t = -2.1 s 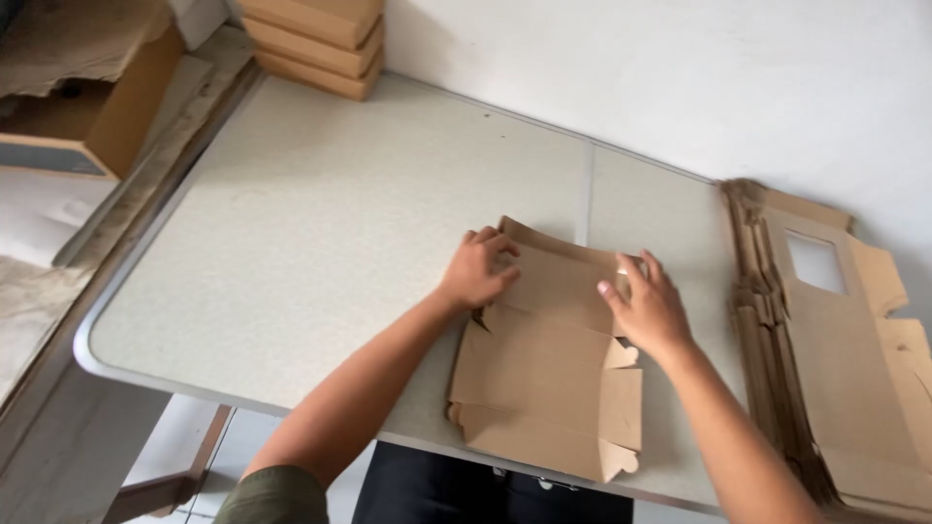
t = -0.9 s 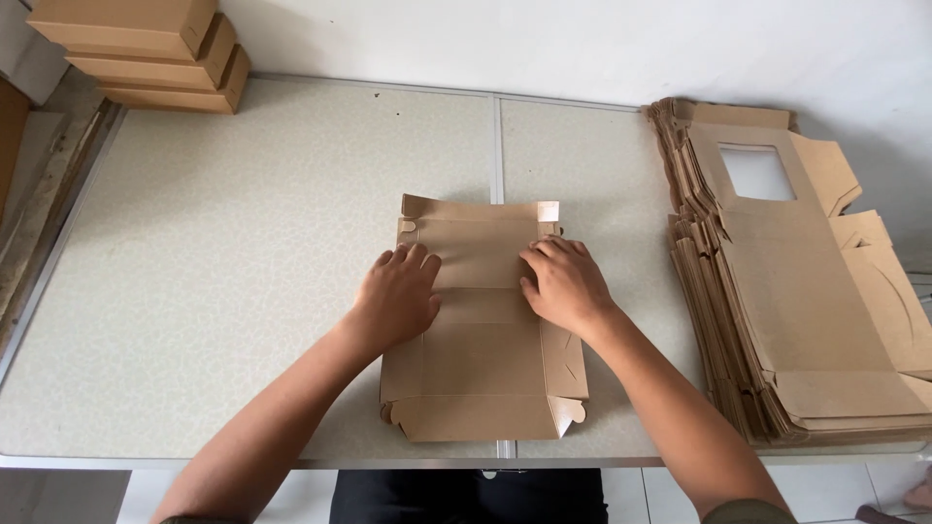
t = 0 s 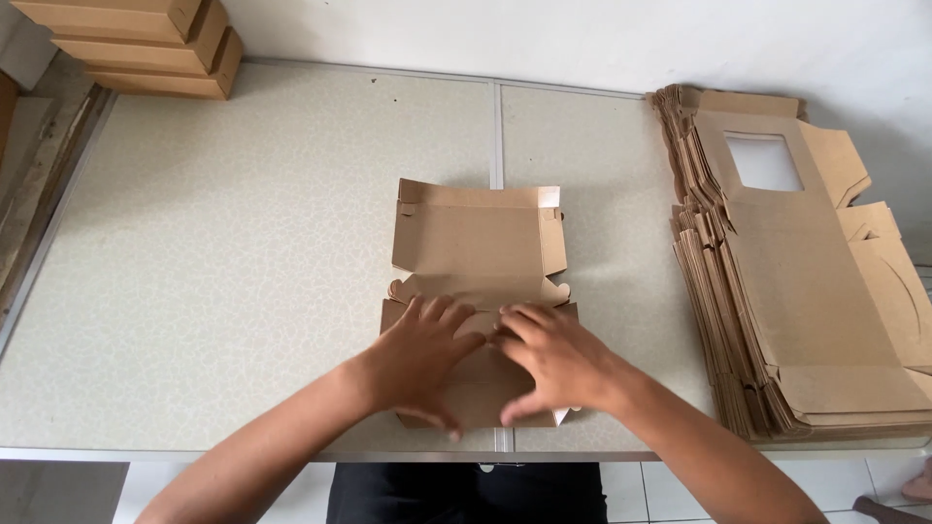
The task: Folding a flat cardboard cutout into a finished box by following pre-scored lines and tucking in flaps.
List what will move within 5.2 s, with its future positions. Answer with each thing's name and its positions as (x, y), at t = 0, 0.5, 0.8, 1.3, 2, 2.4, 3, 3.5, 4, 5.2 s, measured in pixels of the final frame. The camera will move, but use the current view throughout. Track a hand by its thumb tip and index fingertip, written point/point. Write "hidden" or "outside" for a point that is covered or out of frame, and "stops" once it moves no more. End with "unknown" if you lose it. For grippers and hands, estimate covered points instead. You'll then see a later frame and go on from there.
brown cardboard box cutout: (479, 294) (471, 252) stops
left hand: (454, 444)/(485, 339) (452, 380)/(474, 297) (456, 354)/(474, 313) (438, 322)/(442, 317) (442, 317)/(418, 288) (401, 263)/(408, 265) (441, 300)/(442, 289) (477, 346)/(477, 324) (509, 327)/(521, 286) (504, 332)/(511, 280)
right hand: (504, 429)/(495, 338) (502, 373)/(491, 310) (499, 357)/(498, 328) (509, 314)/(522, 313) (496, 318)/(527, 285) (547, 256)/(541, 266) (557, 273)/(571, 270) (553, 291)/(572, 281) (543, 302)/(564, 278) (527, 316)/(555, 257)

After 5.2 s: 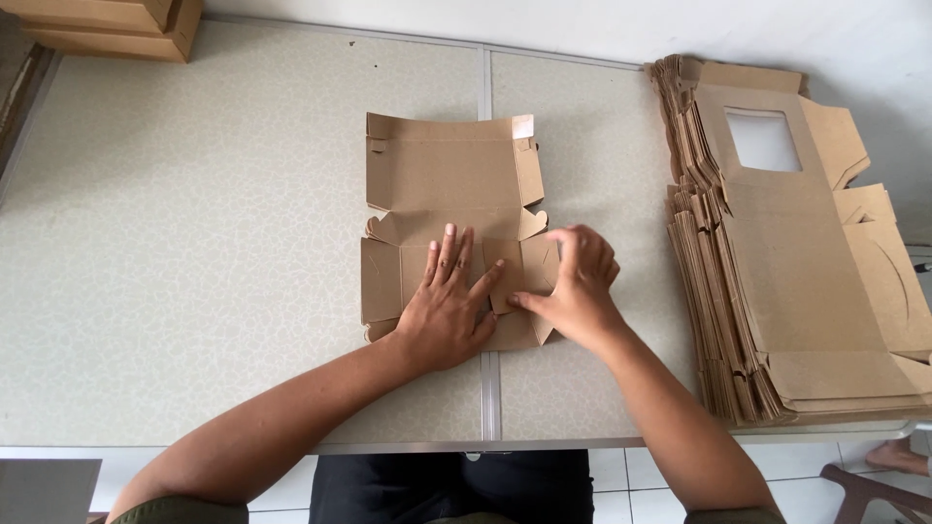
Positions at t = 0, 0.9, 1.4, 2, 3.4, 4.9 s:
left hand: (492, 319)/(500, 265) (487, 334)/(506, 277) (389, 272)/(367, 246) (362, 251)/(342, 253) (375, 250)/(381, 231) (399, 273)/(382, 247)
right hand: (517, 302)/(547, 241) (525, 218)/(555, 185) (528, 234)/(533, 217) (535, 232)/(531, 221) (375, 286)/(405, 299) (417, 284)/(439, 298)

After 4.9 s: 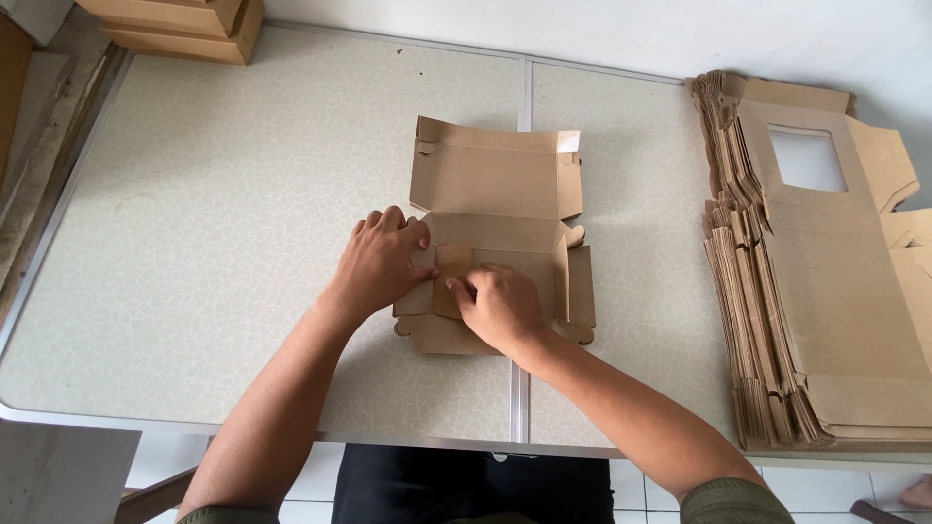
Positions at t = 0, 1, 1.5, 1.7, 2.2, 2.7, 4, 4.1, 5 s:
left hand: (435, 273)/(420, 247) (437, 275)/(427, 230) (431, 313)/(431, 234) (436, 311)/(431, 232) (514, 318)/(496, 324) (579, 333)/(541, 315) (537, 314)/(526, 308) (536, 311)/(527, 305) (526, 302)/(514, 311)
right hand: (453, 284)/(473, 299) (452, 291)/(469, 298) (453, 296)/(473, 304) (466, 309)/(481, 311) (590, 343)/(591, 316) (579, 354)/(597, 332) (566, 327)/(560, 310) (563, 336)/(557, 315) (548, 319)/(553, 333)

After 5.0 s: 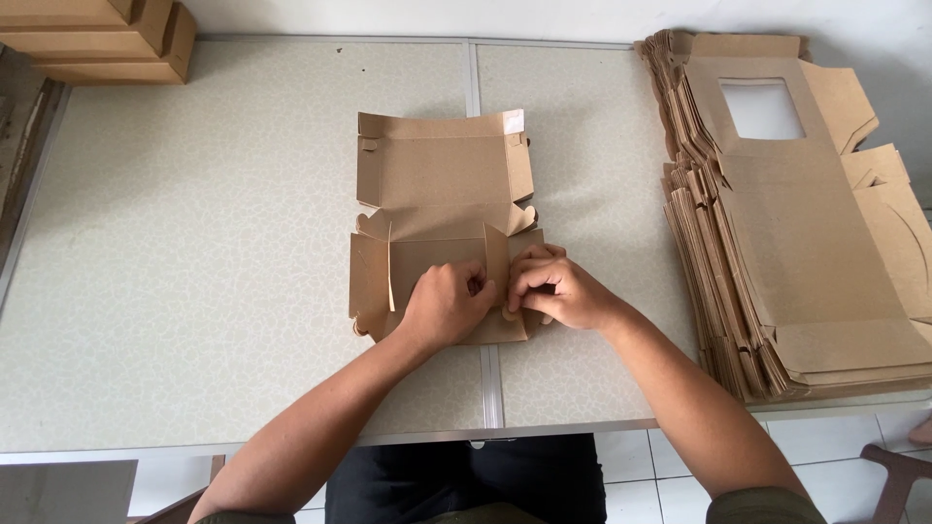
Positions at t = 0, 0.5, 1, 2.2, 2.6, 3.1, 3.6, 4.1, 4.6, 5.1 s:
brown cardboard box cutout: (444, 227) (444, 227) (443, 226) (441, 225) (440, 224) (441, 223) (430, 226) (427, 230) (431, 230) (423, 223)
left hand: (487, 287)/(476, 297) (487, 281)/(481, 291) (486, 282)/(485, 290) (499, 285)/(488, 290) (520, 303)/(505, 295) (498, 308)/(507, 301) (329, 274)/(362, 237) (396, 275)/(406, 272) (401, 269)/(406, 264) (392, 267)/(394, 262)
right hand: (508, 302)/(513, 315) (508, 330)/(523, 314) (501, 295)/(515, 296) (508, 310)/(517, 294) (505, 311)/(508, 254) (512, 304)/(520, 273) (481, 331)/(489, 304) (360, 339)/(361, 327) (367, 332)/(361, 318) (376, 314)/(373, 312)

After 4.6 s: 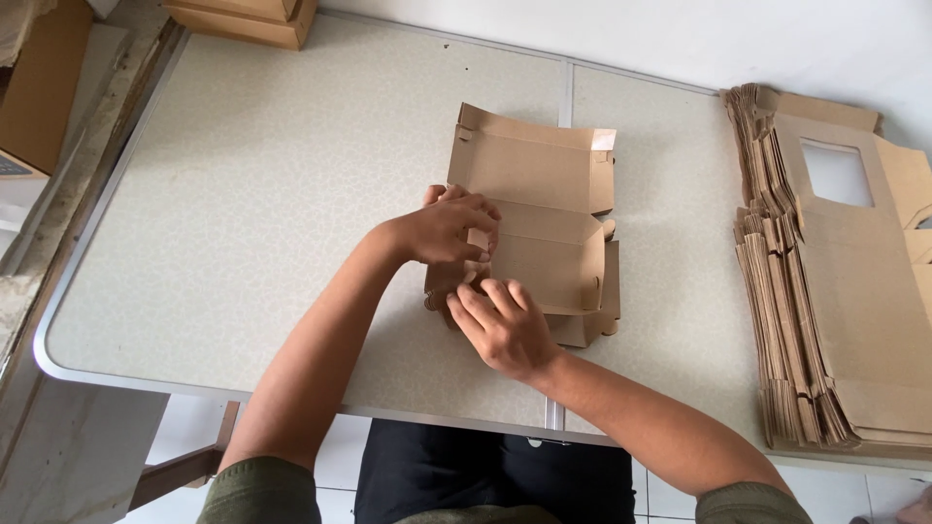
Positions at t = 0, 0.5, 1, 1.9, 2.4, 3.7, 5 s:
left hand: (488, 260)/(491, 256) (481, 256)/(480, 251) (478, 254)/(476, 256) (489, 257)/(497, 263) (489, 258)/(498, 263) (479, 268)/(481, 277) (551, 251)/(548, 227)
right hand: (460, 312)/(452, 298) (469, 297)/(465, 294) (471, 295)/(481, 302) (481, 297)/(490, 299) (482, 304)/(485, 302) (636, 212)/(631, 203) (606, 235)/(605, 225)

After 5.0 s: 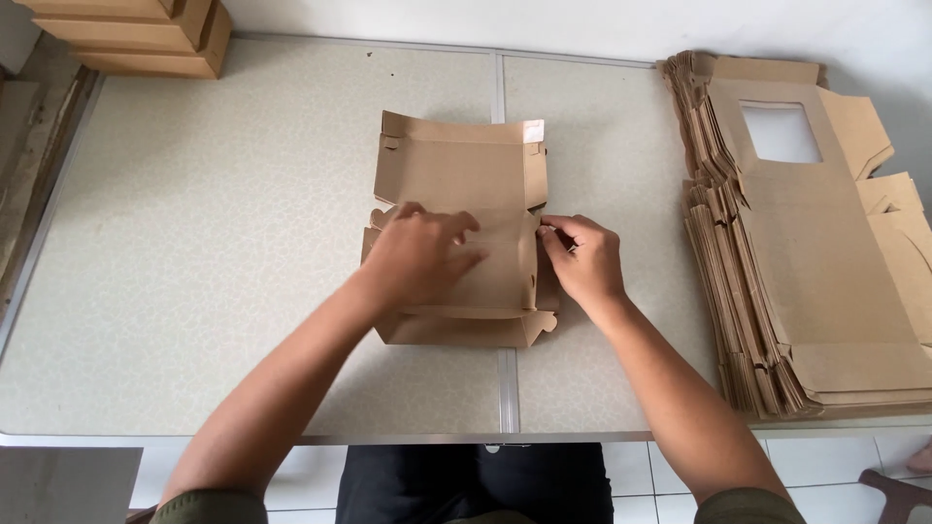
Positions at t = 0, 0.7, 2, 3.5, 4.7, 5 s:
brown cardboard box cutout: (460, 230) (459, 228) (460, 226) (461, 278) stops
left hand: (479, 254)/(476, 229) (505, 267)/(498, 264) (509, 265)/(497, 265) (418, 202)/(379, 144) (410, 205)/(406, 161) (405, 187)/(400, 157)
right hand: (543, 229)/(539, 219) (513, 232)/(522, 227) (517, 239)/(518, 213) (530, 227)/(529, 178) (518, 217)/(509, 180) (517, 215)/(507, 182)

